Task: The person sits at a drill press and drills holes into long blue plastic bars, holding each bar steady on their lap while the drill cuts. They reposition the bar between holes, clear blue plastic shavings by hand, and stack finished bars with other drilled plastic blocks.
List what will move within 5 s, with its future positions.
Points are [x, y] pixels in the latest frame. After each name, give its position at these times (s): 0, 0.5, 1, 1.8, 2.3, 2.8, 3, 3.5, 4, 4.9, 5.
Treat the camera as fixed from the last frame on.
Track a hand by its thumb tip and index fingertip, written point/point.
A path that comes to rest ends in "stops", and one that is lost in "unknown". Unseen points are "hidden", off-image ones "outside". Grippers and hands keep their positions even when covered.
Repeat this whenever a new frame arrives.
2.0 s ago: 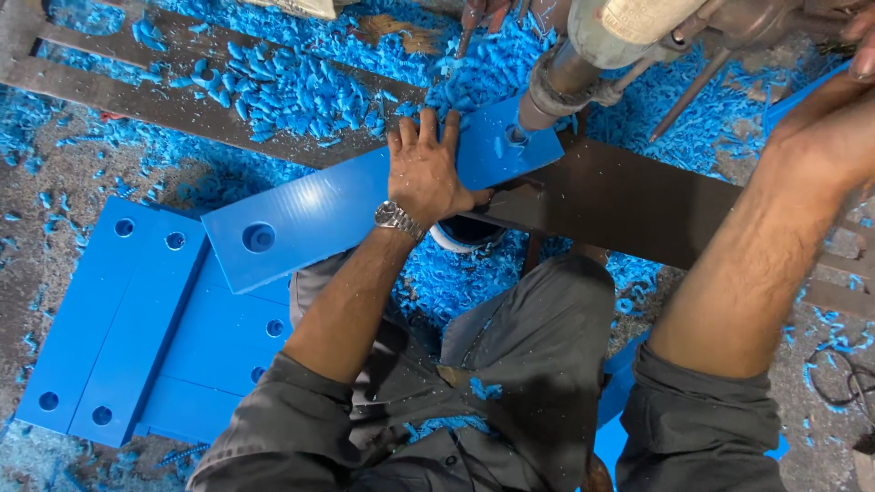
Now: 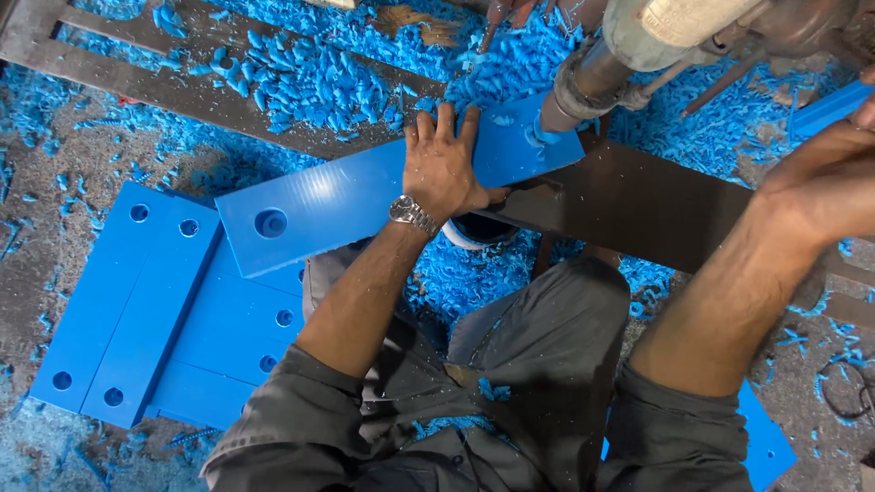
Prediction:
long blue plastic bar: [396, 186] [397, 185] [396, 189] [399, 191] [395, 193] [400, 189] [392, 195] [394, 187] [403, 188] [448, 307] [459, 315]
metal drill press feed handle: hidden hidden [839, 47] [826, 58] [817, 59] [822, 62] [819, 68] [825, 49] [786, 69] [730, 97] [725, 105]
left hand: [500, 197]/[466, 104] [501, 200]/[468, 105] [500, 197]/[467, 104] [500, 199]/[466, 105] [500, 197]/[467, 104] [503, 196]/[469, 103] [500, 199]/[468, 105] [500, 194]/[466, 102] [503, 195]/[469, 108] [536, 342]/[535, 253] [549, 358]/[552, 269]

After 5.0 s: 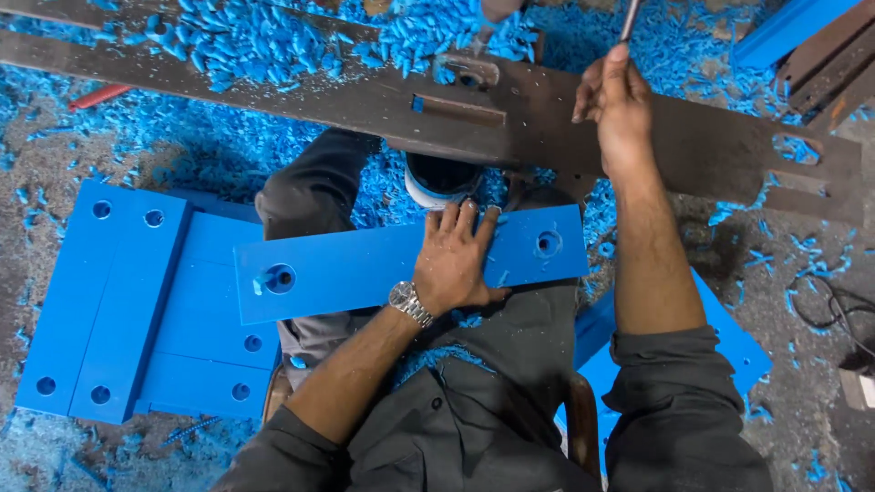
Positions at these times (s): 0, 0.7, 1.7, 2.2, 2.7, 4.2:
long blue plastic bar: [410, 264] [422, 263] [417, 262] [424, 258] [420, 259] [196, 396]
metal drill press feed handle: [630, 22] [619, 80] hidden hidden hidden hidden
left hand: [501, 295]/[493, 208] [519, 212]/[505, 178] [496, 209]/[479, 190] [500, 210]/[481, 192] [501, 209]/[479, 199] [213, 410]/[164, 385]
right hand: [623, 52]/[593, 82] [578, 264]/[578, 251] [568, 241]/[576, 233] [561, 275]/[567, 255] [548, 232]/[557, 221] [387, 273]/[388, 260]

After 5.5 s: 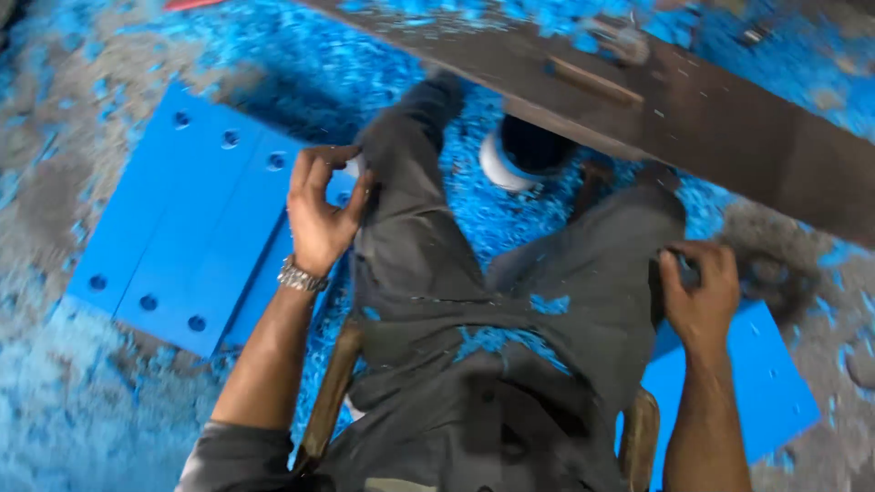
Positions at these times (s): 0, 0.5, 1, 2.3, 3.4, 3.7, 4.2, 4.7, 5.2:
long blue plastic bar: [666, 376] [666, 376] [692, 348] [626, 297] [415, 130] [439, 109] [484, 100] stops
left hand: [366, 177]/[351, 155] [591, 252]/[602, 235] [598, 252]/[608, 235] [580, 329]/[682, 273] [472, 164]/[504, 73] [494, 143]/[529, 56] [572, 58]/[583, 16] outside [551, 134]/[566, 57]
right hand: [659, 258]/[671, 254] [646, 367]/[681, 391] [654, 325]/[677, 379] [642, 363]/[666, 275] unknown

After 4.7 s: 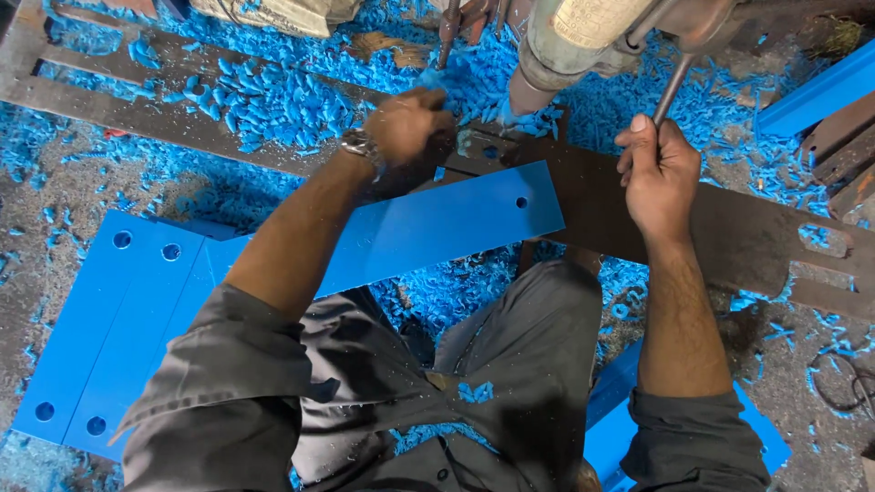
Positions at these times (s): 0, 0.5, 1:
long blue plastic bar: [390, 236] [394, 241] [380, 205]
left hand: [427, 132]/[445, 124] [445, 268]/[445, 206] [421, 239]/[431, 162]

